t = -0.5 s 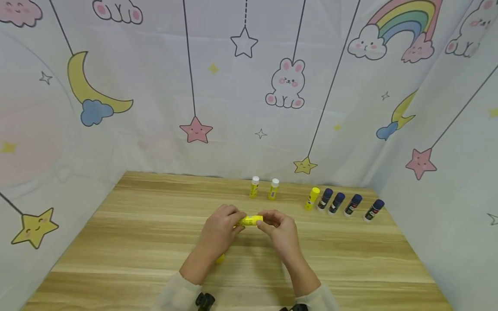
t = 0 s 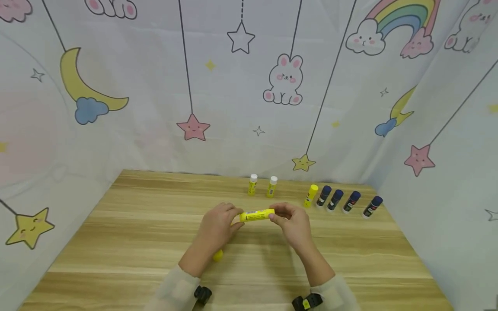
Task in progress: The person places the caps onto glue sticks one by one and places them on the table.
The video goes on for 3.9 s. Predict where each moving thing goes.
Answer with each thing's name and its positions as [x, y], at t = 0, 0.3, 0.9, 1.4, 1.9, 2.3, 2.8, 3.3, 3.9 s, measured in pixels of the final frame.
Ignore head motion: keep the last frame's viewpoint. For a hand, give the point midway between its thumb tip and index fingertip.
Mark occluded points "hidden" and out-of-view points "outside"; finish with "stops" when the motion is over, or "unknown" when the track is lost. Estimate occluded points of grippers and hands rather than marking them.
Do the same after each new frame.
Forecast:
yellow glue stick: [258, 215] [270, 211] [290, 204] [295, 198] [298, 196] [298, 195] stops
left hand: [240, 218] [239, 214] [242, 202] [243, 197] [247, 192] [247, 189] [247, 186] stops
right hand: [265, 210] [276, 205] [288, 196] [293, 189] [295, 187] [294, 186] [294, 187] [286, 197] [285, 201]

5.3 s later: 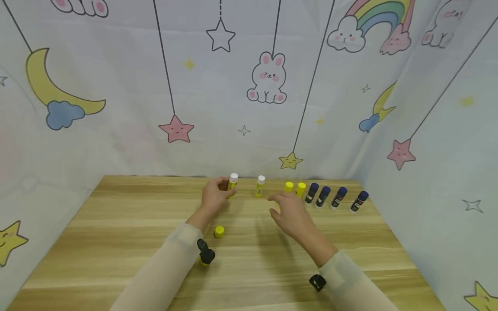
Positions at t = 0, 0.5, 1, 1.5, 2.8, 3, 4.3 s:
yellow glue stick: [232, 184] [225, 190] [215, 203] [206, 212] [198, 219] [197, 221] [201, 217]
yellow glue stick cap: [219, 232] [219, 232] [219, 232] [219, 232] [218, 230] [220, 229] [240, 218]
left hand: [230, 184] [224, 191] [216, 204] [205, 213] [195, 220] [194, 221] [197, 216]
right hand: [264, 204] [256, 207] [246, 209] [233, 215] [213, 230] [214, 229] [237, 215]

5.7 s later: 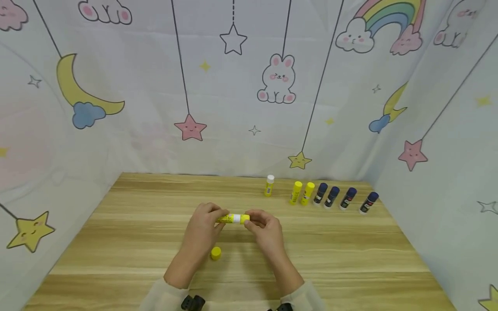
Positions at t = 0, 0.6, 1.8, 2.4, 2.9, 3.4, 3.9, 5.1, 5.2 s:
yellow glue stick: [228, 219] [228, 219] [233, 221] [238, 224] [240, 224] [243, 222] [248, 222] [284, 197] [284, 195]
yellow glue stick cap: [245, 219] [245, 219] [247, 220] [249, 223] [252, 223] [255, 220] [260, 220] [292, 191] [291, 188]
left hand: [223, 219] [225, 219] [231, 222] [234, 225] [236, 225] [239, 224] [242, 224] [227, 219] [226, 219]
right hand: [241, 216] [241, 216] [242, 218] [245, 220] [246, 221] [249, 218] [255, 217] [283, 191] [282, 189]

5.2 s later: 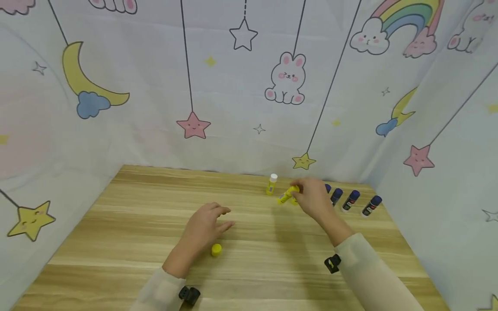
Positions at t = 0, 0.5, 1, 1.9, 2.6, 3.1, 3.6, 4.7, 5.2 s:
left hand: [228, 217] [225, 217] [224, 220] [228, 217] [242, 202] [255, 193] [264, 187] [271, 184] [268, 182]
right hand: [285, 188] [284, 183] [284, 185] [284, 182] [270, 208] [270, 222] [270, 229] [262, 238] [251, 241]

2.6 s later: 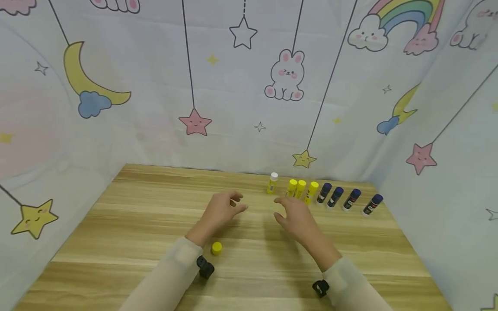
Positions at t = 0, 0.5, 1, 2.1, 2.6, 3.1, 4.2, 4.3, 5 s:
yellow glue stick: [272, 183] [272, 183] [272, 183] [273, 182] [271, 183] [267, 182] [241, 196] [238, 197] [225, 206]
left hand: [242, 200] [254, 191] [264, 185] [271, 183] [269, 181] [266, 180] [243, 193] [239, 195] [225, 203]
right hand: [270, 207] [269, 220] [269, 227] [261, 236] [250, 239] [245, 241] [230, 240] [228, 240] [214, 242]

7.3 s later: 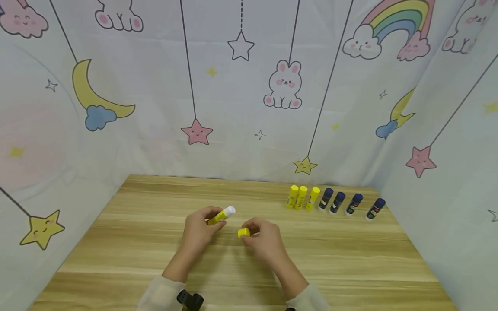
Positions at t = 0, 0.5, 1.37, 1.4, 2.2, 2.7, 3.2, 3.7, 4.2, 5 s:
yellow glue stick: [221, 216] [226, 216] [231, 220] [232, 220] [234, 221] [235, 223] [238, 223] stops
yellow glue stick cap: [244, 232] [254, 223] [253, 220] [253, 220] [249, 221] [249, 222] stops
left hand: [222, 216] [223, 217] [226, 221] [226, 221] [228, 221] [231, 223] [233, 223] stops
right hand: [237, 231] [249, 220] [249, 217] [249, 217] [245, 217] [245, 220] stops

